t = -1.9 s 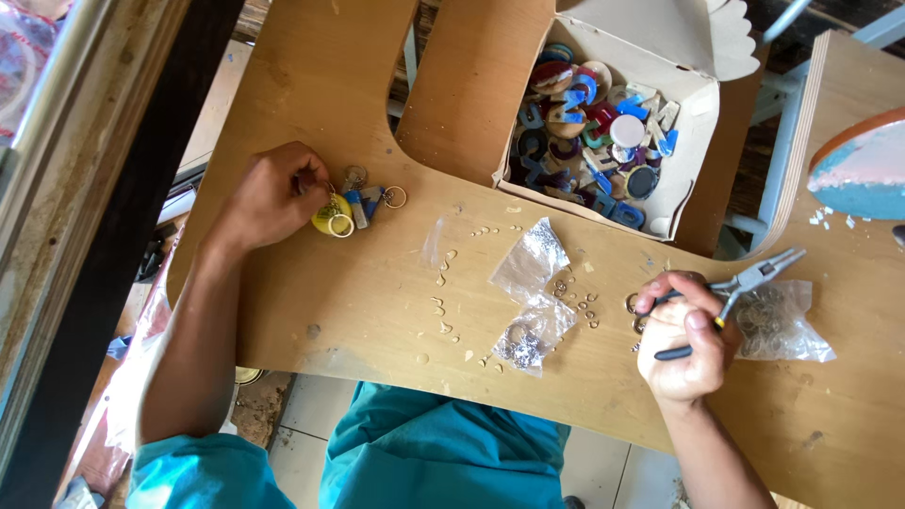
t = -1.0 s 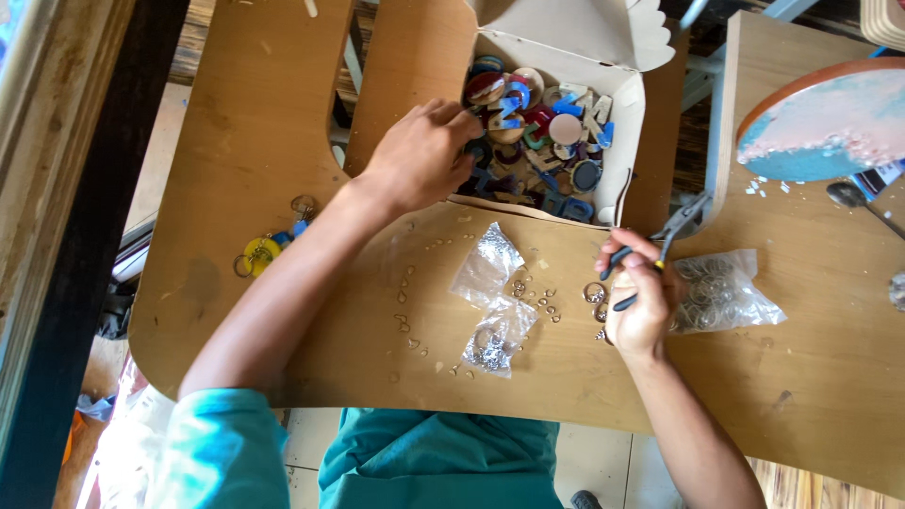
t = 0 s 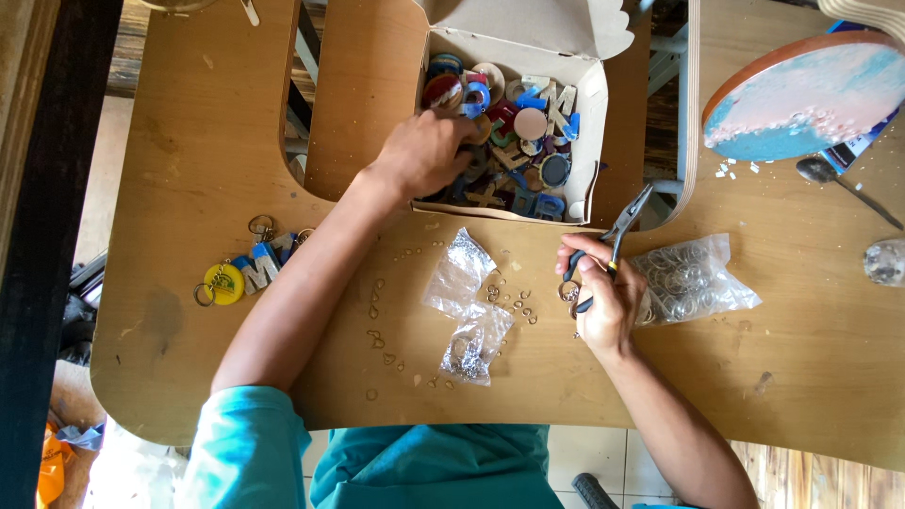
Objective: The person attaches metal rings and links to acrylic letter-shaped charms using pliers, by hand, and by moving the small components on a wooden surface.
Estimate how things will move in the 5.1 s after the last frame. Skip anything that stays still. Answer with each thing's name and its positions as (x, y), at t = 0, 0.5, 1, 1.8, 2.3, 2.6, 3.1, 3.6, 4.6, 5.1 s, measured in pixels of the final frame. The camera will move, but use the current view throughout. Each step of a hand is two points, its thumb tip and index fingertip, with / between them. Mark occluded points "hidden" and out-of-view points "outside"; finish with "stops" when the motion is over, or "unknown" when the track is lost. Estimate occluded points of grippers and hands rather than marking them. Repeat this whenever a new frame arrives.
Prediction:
needle-nose pliers with black and yellow handles: (619, 230) (659, 245) (554, 252) (548, 270) stops
dark C-shaped letter charm: hidden (515, 248) (454, 272) (421, 296) (433, 290) (432, 290) (394, 227) (410, 252) (421, 263) (426, 263)
small clear bag of eye screws: (460, 270) (460, 270) (460, 270) (458, 266) (472, 270) (462, 252) (464, 264) (463, 280) (473, 280) (473, 282)
left hand: (469, 163)/(461, 154) (509, 251)/(527, 227) (465, 289)/(471, 287) (448, 294)/(439, 289) (462, 290)/(466, 284) (464, 279)/(468, 273) (431, 227)/(439, 222) (443, 270)/(455, 263) (457, 274)/(480, 256) (459, 273)/(481, 259)
right hand: (583, 266)/(568, 238) (608, 274)/(598, 242) (548, 275)/(563, 282) (555, 299)/(579, 301) (466, 315)/(451, 296) (475, 284)/(474, 277) (487, 279)/(476, 279) (500, 285)/(488, 303) (479, 282)/(466, 278) (487, 284)/(476, 287)

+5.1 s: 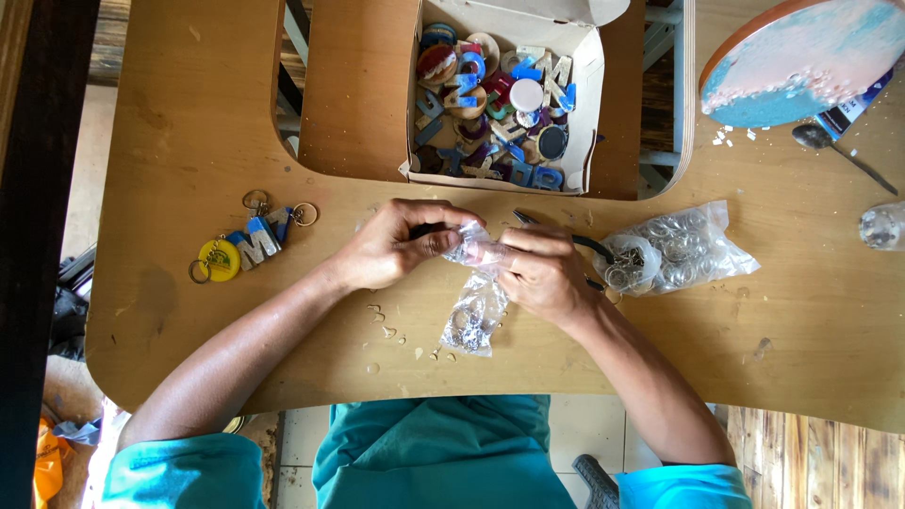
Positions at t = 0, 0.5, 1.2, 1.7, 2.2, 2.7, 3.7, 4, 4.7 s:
dark C-shaped letter charm: (427, 229) (415, 218) (427, 237) (436, 252) (438, 256) (460, 257) (470, 257) (467, 249) (470, 255)
small clear bag of eye screws: (475, 247) (471, 245) (438, 250) (432, 242) (425, 233) (418, 223) stops
left hand: (461, 238)/(482, 224) (447, 222)/(468, 215) (418, 231)/(414, 235) (474, 260)/(479, 246) (479, 260)/(476, 255) (455, 283)/(485, 237) (474, 264)/(480, 249) (472, 254)/(474, 252) (476, 258)/(483, 245)
right hand: (488, 252)/(478, 255) (478, 257)/(478, 243) (469, 261)/(466, 257) (500, 246)/(492, 244) (485, 262)/(488, 252) (500, 254)/(499, 255) (508, 261)/(508, 259) (501, 266)/(502, 264) (498, 266)/(502, 264)

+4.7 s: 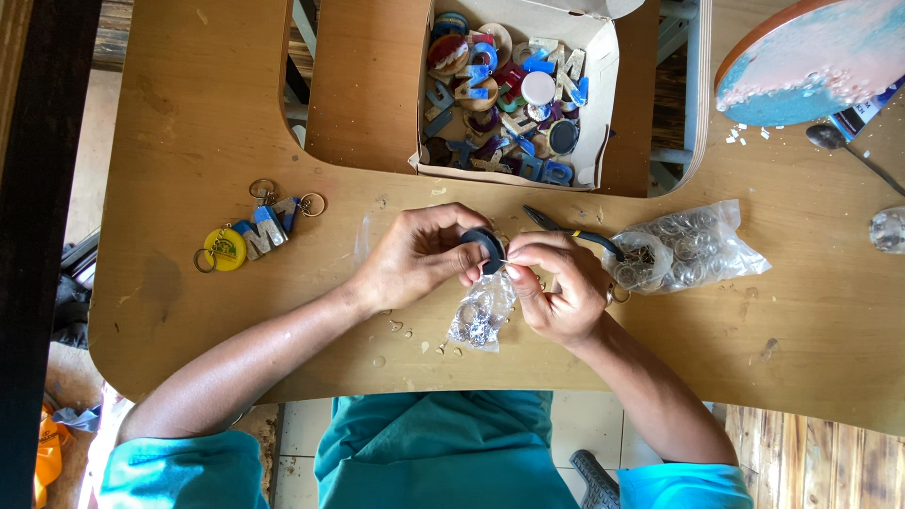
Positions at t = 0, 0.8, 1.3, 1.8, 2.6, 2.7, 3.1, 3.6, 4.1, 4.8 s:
left hand: (489, 253)/(495, 240) (492, 255)/(497, 228) (481, 266)/(495, 249) (484, 263)/(500, 249) (476, 267)/(502, 235) (476, 263)/(503, 234) (476, 254)/(508, 217) (481, 265)/(514, 215) (482, 266)/(511, 217) (488, 283)/(521, 230)
right hand: (512, 262)/(515, 260) (514, 254)/(516, 252) (504, 260)/(504, 260) (501, 261)/(501, 261) (497, 255)/(497, 253) (498, 255)/(499, 252) (493, 257)/(491, 262) (499, 260)/(499, 253) (501, 264)/(502, 272) (495, 283)/(502, 270)

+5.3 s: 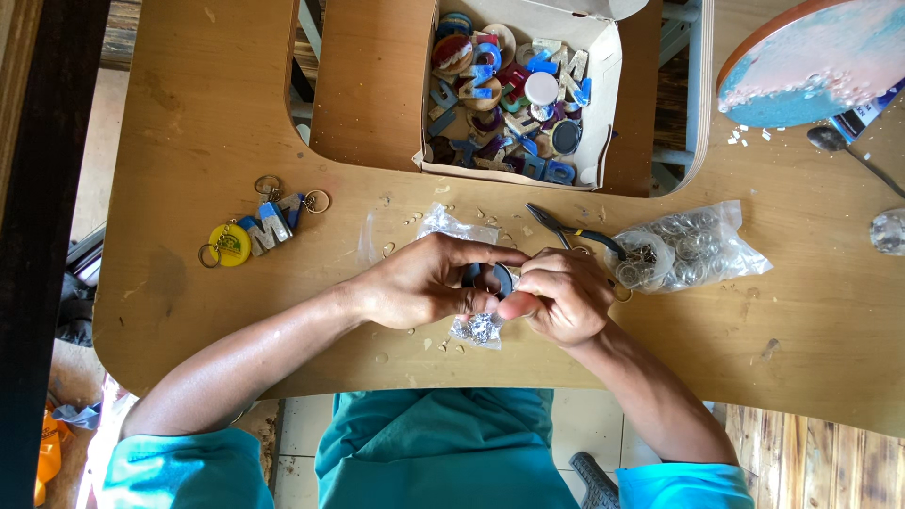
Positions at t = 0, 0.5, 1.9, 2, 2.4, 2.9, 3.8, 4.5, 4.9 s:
needle-nose pliers with black and yellow handles: (560, 229) (560, 229) (560, 229) (560, 229) (560, 229) (560, 231) (575, 239) (529, 241) (521, 242)
dark C-shaped letter charm: (489, 279) (477, 261) (472, 257) (473, 257) (481, 260) (465, 239) (460, 226) stops
tiny metal eye screw: (516, 283) (503, 264) (499, 261) (500, 261) (501, 264) (492, 239) (489, 234) (487, 222) (492, 225)
left hand: (494, 306)/(530, 259) (481, 290)/(515, 246) (482, 279)/(511, 239) (482, 281)/(511, 241) (490, 277)/(519, 232) (474, 262)/(503, 225) (475, 251)/(499, 223) (473, 242)/(487, 192) (478, 248)/(487, 189)
right hand: (497, 300)/(519, 283) (514, 272)/(508, 268) (508, 266)/(499, 267) (507, 267)/(499, 269) (510, 267)/(507, 268) (562, 244)/(564, 212) (552, 250)/(594, 258) (544, 269)/(514, 281) (521, 266)/(509, 259)

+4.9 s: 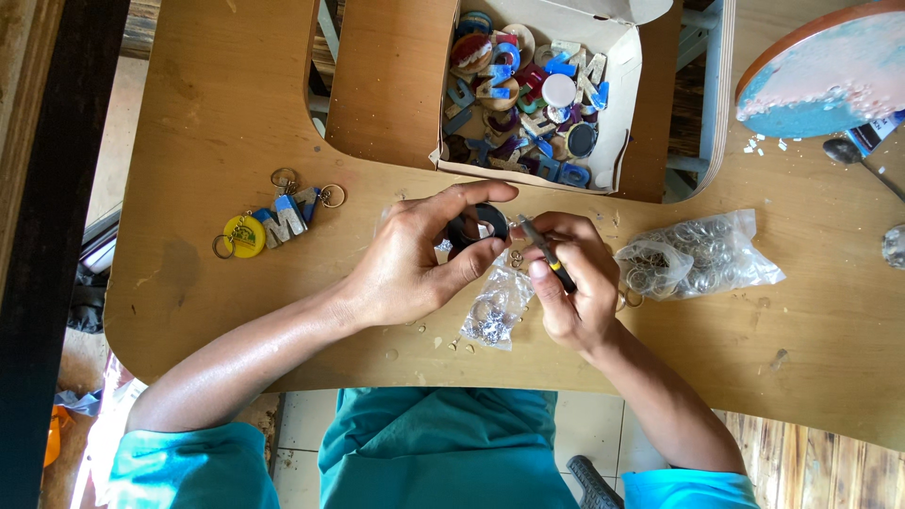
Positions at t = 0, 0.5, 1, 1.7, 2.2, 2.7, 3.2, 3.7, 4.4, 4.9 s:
dark C-shaped letter charm: (479, 226) (482, 229) (480, 229) (495, 235) (489, 234) (493, 239) (493, 250) (498, 237) stops
left hand: (497, 248)/(508, 189) (503, 247)/(514, 196) (501, 241)/(513, 195) (484, 237)/(506, 199) (508, 259)/(506, 209) (507, 248)/(510, 229) (490, 221)/(509, 271) (503, 259)/(512, 234) (509, 261)/(505, 210) (510, 259)/(508, 211)
right hand: (538, 268)/(525, 260) (534, 266)/(524, 264) (534, 265)/(527, 263) (537, 273)/(534, 271) (537, 269)/(537, 268) (540, 266)/(540, 268) stops

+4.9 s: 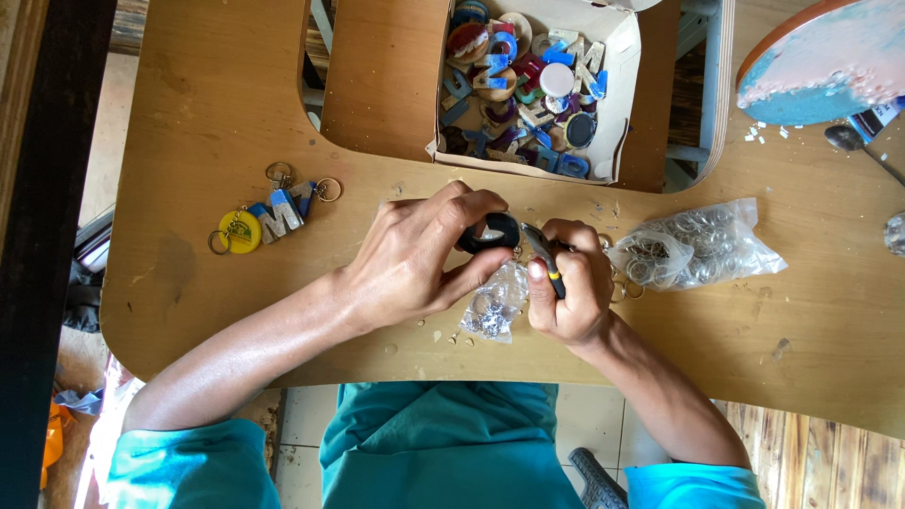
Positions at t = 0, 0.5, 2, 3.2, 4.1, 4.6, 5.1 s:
needle-nose pliers with black and yellow handles: (540, 246) (538, 244) (842, 129) (802, 116) (685, 188) (718, 200) (671, 202)
dark C-shaped letter charm: (492, 232) (487, 231) (529, 266) hidden (603, 208) (560, 189) (521, 210)
tiny metal eye screw: (522, 226) (517, 223) (565, 282) hidden hidden hidden hidden
metal key ring with short chain: hidden hidden hidden hidden (667, 238) (623, 220) (581, 235)
left hand: (507, 251)/(505, 202) (503, 251)/(500, 205) (566, 273)/(562, 277) (646, 251)/(645, 258) (677, 230)/(693, 227) (606, 202)/(617, 210) (563, 229)/(569, 216)
right hand: (539, 264)/(542, 265) (537, 265)/(538, 264) (817, 147)/(801, 145) (784, 130)/(763, 152) (642, 260)/(655, 227) (627, 238)/(671, 237) (591, 238)/(645, 248)

